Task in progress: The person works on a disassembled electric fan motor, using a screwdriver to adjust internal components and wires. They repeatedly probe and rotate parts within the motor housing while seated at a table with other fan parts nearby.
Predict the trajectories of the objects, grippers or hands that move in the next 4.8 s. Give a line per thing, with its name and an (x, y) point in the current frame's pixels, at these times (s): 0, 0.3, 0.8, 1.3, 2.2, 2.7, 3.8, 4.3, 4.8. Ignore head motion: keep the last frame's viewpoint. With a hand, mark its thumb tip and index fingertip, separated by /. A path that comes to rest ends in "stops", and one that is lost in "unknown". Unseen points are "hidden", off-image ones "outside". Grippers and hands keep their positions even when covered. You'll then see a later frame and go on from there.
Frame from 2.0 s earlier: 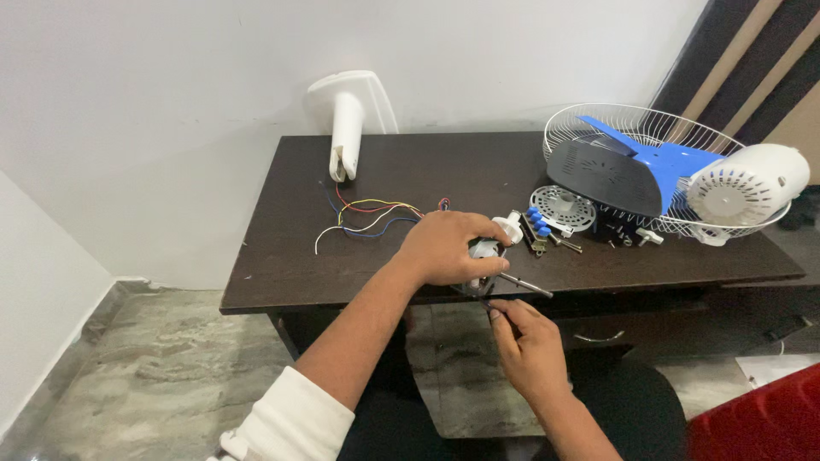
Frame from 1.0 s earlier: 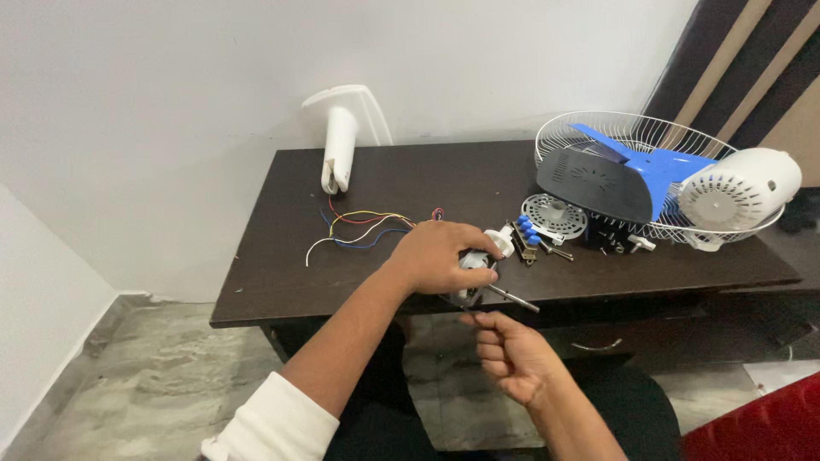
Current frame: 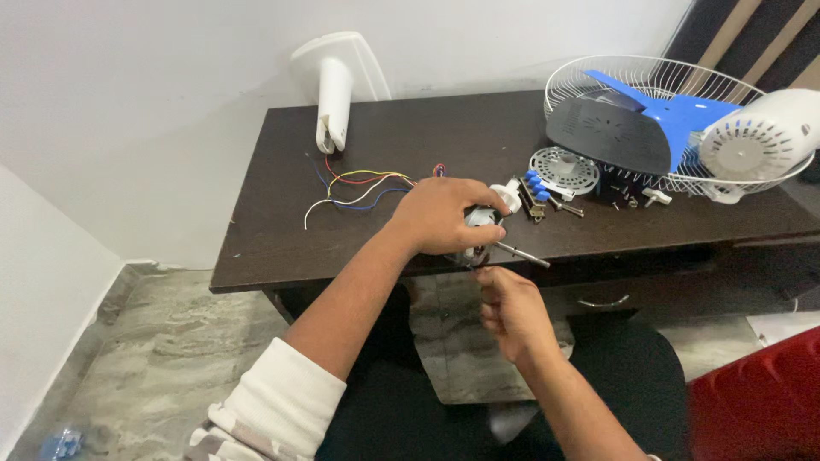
thin blue screwdriver: (479, 271) (489, 284) (482, 278) (488, 292) (492, 292) (482, 279) (499, 292) stops
left hand: (496, 235)/(501, 211) (498, 237)/(499, 216) (499, 236)/(501, 215) (498, 238)/(499, 216) (499, 240)/(501, 217) (496, 242)/(498, 219) (497, 241)/(497, 216) (505, 223)/(499, 212) (493, 201)/(500, 217)

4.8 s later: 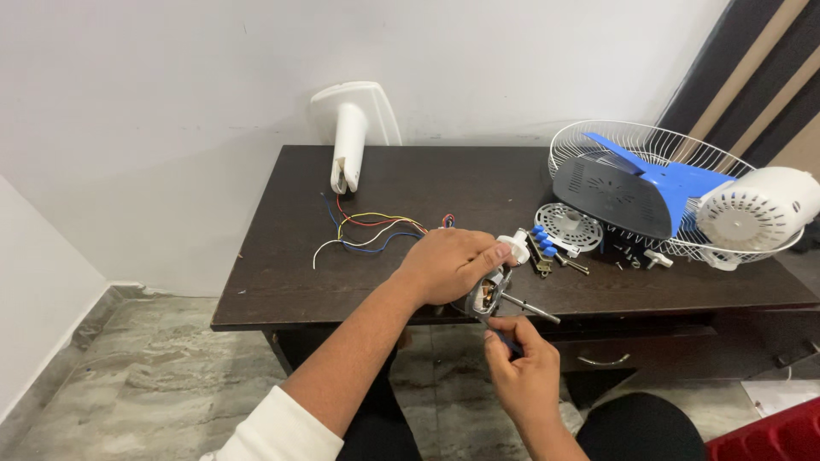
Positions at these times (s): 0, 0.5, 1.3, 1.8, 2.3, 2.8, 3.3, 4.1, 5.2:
metal fan motor with wires: (480, 282) (482, 286) (486, 280) (493, 257) (493, 257) (493, 257) (493, 257) (481, 264) (478, 269)
thin blue screwdriver: (506, 341) (481, 332) (504, 348) (609, 291) (597, 259) (615, 253) (595, 261) (616, 263) (616, 263)
long metal bolt: (574, 265) (574, 265) (574, 265) (574, 265) (574, 265) (574, 265) (574, 265) (567, 276) (490, 277)
left hand: (504, 249)/(507, 264) (506, 252)/(506, 268) (517, 253)/(513, 243) (504, 300)/(509, 254) (422, 352)/(419, 325) (420, 363)/(415, 336) (492, 299)/(452, 236) (489, 301)/(451, 250) (470, 298)/(435, 244)
right hand: (491, 333)/(492, 325) (493, 329)/(489, 334) (501, 343)/(488, 349) (602, 304)/(602, 302) (582, 267)/(584, 262) (605, 269)/(607, 260) (576, 276)/(582, 268) (574, 280)/(582, 276) (510, 292)/(508, 282)

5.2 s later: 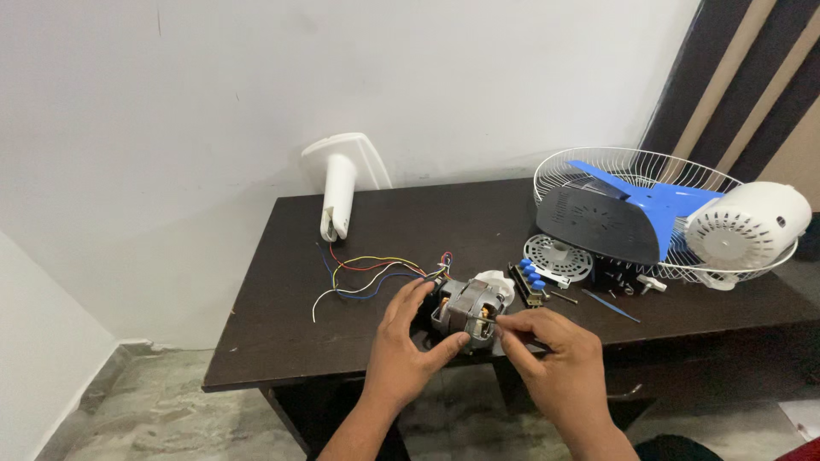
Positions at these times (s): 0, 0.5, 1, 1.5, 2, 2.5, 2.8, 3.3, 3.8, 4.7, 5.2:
long metal bolt: (480, 319) (484, 321) (483, 322) (485, 319) (485, 312) (486, 319) (489, 319) (495, 322) (498, 317) (496, 315) (494, 308)
left hand: (464, 340)/(427, 285) (469, 344)/(439, 291) (474, 344)/(446, 290) (472, 340)/(441, 290) (473, 340)/(444, 287) (467, 333)/(458, 272) (468, 332)/(464, 288) (468, 329)/(464, 286) (473, 331)/(467, 290) (475, 335)/(471, 293) (469, 323)/(462, 284)
right hand: (503, 333)/(500, 323) (504, 330)/(508, 317) (503, 321)/(515, 328) (499, 326)/(508, 327) (497, 324)/(507, 320) (502, 328)/(513, 320) (502, 321)/(516, 336) (500, 334)/(518, 319) (527, 321)/(520, 314) (518, 320)/(520, 324) (514, 310)/(519, 301)

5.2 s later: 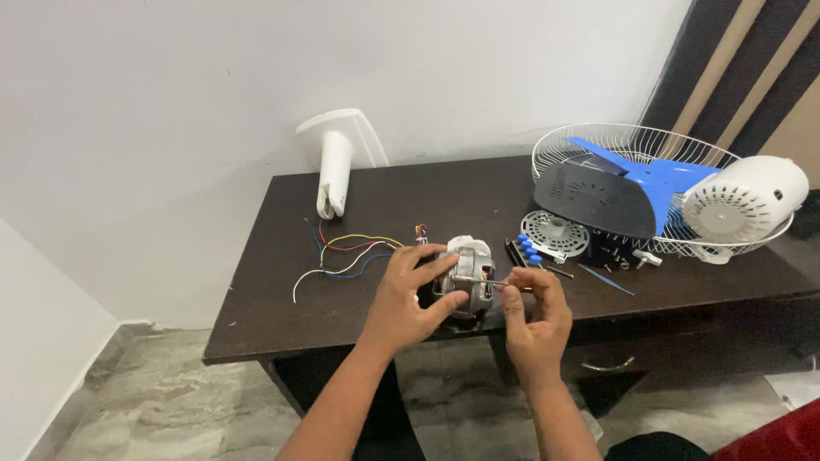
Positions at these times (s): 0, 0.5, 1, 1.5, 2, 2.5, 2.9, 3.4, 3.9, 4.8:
left hand: (464, 298)/(456, 259) (459, 301)/(457, 261) (460, 305)/(456, 264) (461, 308)/(457, 267) (464, 311)/(458, 267) stops
right hand: (508, 284)/(514, 276) (499, 287)/(506, 286) (498, 291)/(505, 286) (500, 299)/(509, 289) (497, 300)/(500, 290) (502, 303)/(504, 293) (508, 287)/(513, 290) (511, 284)/(506, 292) stops

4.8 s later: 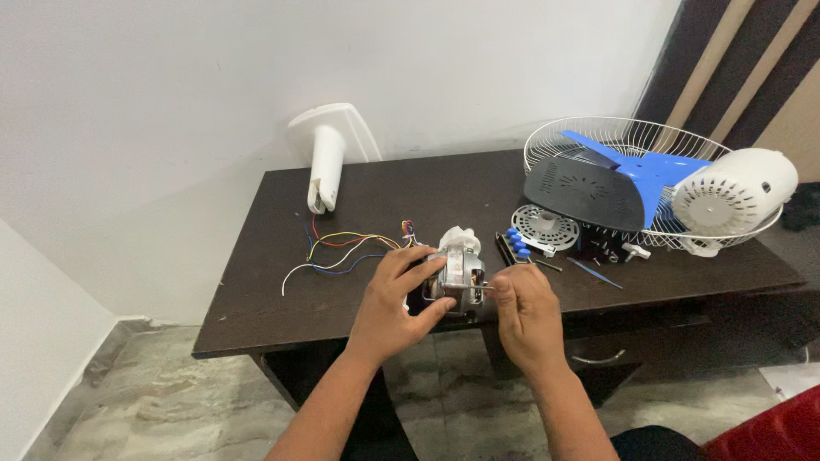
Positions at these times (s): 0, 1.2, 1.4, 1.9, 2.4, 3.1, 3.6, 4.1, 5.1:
right hand: (495, 273)/(492, 287) (480, 287)/(492, 285) (481, 285)/(491, 285) (485, 296)/(495, 291) (486, 296)/(497, 291) (492, 281)/(491, 289) stops

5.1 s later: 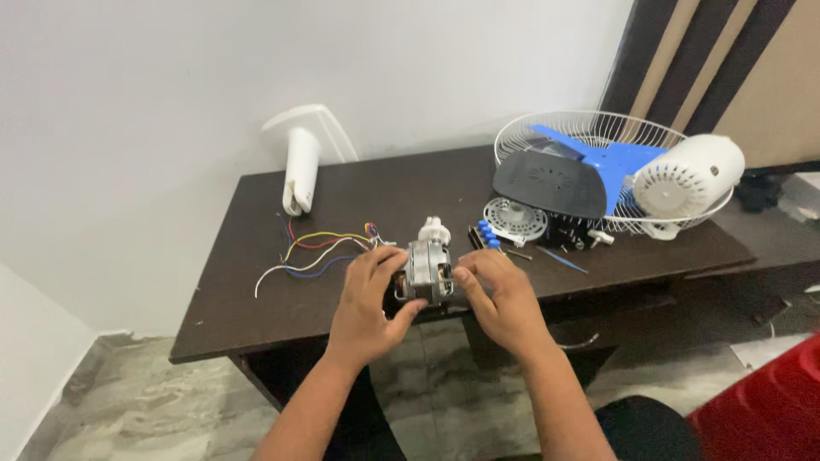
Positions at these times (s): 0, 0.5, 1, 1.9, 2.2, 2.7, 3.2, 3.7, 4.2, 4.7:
left hand: (422, 305)/(403, 255) (422, 303)/(403, 253) (420, 305)/(402, 254) (420, 306)/(400, 255) (420, 305)/(398, 255) (421, 308)/(399, 256) (419, 310)/(404, 250) (425, 299)/(406, 240) (427, 297)/(407, 235) (425, 297)/(400, 233)

